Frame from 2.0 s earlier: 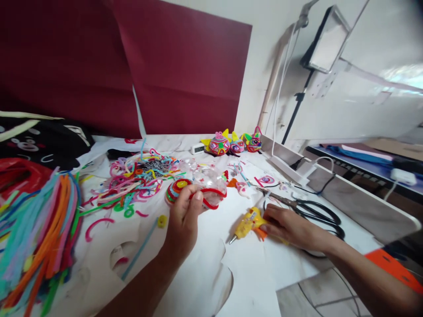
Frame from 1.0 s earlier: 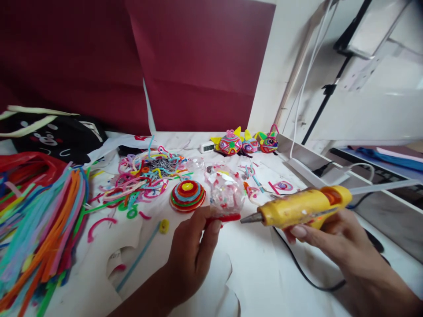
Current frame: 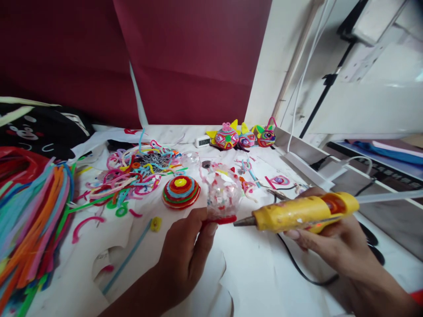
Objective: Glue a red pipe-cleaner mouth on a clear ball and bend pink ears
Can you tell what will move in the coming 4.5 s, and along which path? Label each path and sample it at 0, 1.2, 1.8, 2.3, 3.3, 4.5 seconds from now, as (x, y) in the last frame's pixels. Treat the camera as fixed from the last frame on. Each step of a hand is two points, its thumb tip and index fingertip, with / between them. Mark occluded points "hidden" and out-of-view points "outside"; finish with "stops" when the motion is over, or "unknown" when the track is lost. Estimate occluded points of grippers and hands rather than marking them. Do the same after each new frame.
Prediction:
yellow hot glue gun: (307, 213) (292, 219) (294, 216) stops
left hand: (211, 226)/(219, 220) (213, 223)/(216, 228) (213, 224)/(216, 224) (211, 222)/(215, 222) stops
right hand: (282, 236)/(288, 216) (281, 236)/(285, 225) (283, 234)/(285, 221) stops

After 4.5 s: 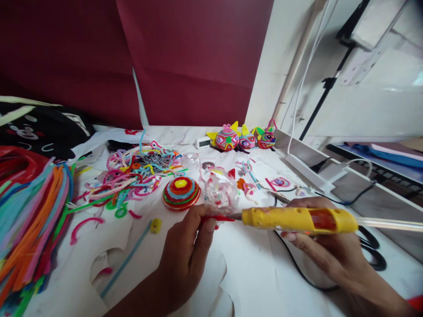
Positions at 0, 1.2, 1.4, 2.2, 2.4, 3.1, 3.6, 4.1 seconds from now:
clear plastic ball with red pipe-cleaner mouth: (221, 194) (219, 196) (219, 196) (201, 193) (201, 194) (206, 196) (211, 200) (209, 201)
yellow hot glue gun: (299, 220) (293, 215) (291, 209) (251, 237) (245, 242) stops
left hand: (211, 222)/(218, 222) (208, 216)/(215, 219) (208, 215)/(215, 217) (190, 196)/(195, 196) (191, 196)/(197, 197) (198, 201)/(204, 195) (203, 204)/(208, 198) (204, 206)/(201, 198)
right hand: (285, 234)/(286, 223) (281, 232)/(284, 221) (282, 228)/(285, 215) (258, 248)/(258, 231) (256, 229)/(255, 213) (211, 198)/(222, 182) (213, 201)/(225, 184) (213, 202)/(224, 184)

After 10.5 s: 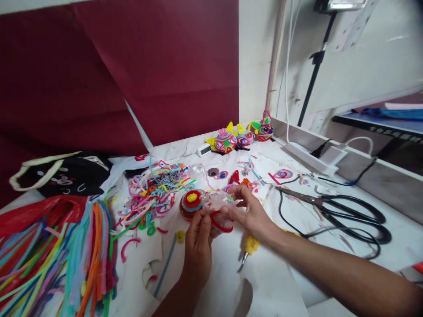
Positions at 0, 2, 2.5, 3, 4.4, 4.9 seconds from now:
clear plastic ball with red pipe-cleaner mouth: (219, 211) (203, 199) (208, 203) (208, 204) (219, 212) (218, 213)
left hand: (210, 216)/(213, 211) (185, 207)/(184, 200) (191, 206)/(193, 202) (199, 213)/(200, 208) (209, 219)/(214, 214) (209, 216)/(212, 214)

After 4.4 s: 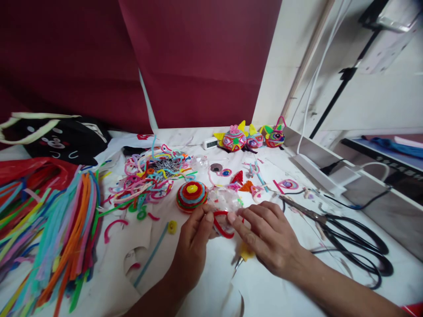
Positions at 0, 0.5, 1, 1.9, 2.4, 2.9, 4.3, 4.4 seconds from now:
yellow hot glue gun: (250, 247) (250, 247) (250, 247) (250, 247) (250, 247) (259, 237) (276, 212) (273, 211)
left hand: (212, 214)/(217, 211) (213, 211)/(215, 210) (212, 209)/(211, 205) (210, 213)/(214, 213) (207, 211)/(210, 209) (213, 212)/(215, 212) (216, 213)/(222, 221) (217, 214)/(223, 219)
right hand: (248, 234)/(231, 218) (249, 237)/(232, 220) (248, 235)/(230, 219) (247, 236)/(233, 222) (271, 231)/(261, 227) (275, 248)/(269, 240) (288, 235)/(279, 224) (286, 232)/(274, 222)

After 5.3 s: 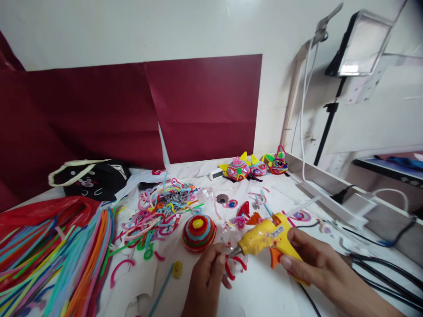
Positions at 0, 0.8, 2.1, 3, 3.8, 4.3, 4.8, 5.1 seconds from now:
clear plastic ball with red pipe-cleaner mouth: (233, 246) (229, 248) (232, 238) (235, 238) stops
yellow hot glue gun: (268, 236) (270, 232) (280, 247) (281, 250) (283, 259) (281, 261) (283, 265) (283, 265)
left hand: (226, 252)/(230, 251) (222, 249)/(216, 239) (225, 249)/(220, 251) (228, 252)/(223, 255) (230, 252)/(227, 258) (228, 256)/(227, 261) stops
right hand: (281, 256)/(278, 258) (279, 255)/(277, 253) (283, 267)/(287, 257) (287, 268)/(287, 257) (293, 280)/(288, 265) (295, 284)/(288, 265) (298, 288)/(289, 268) (299, 290)/(289, 267)

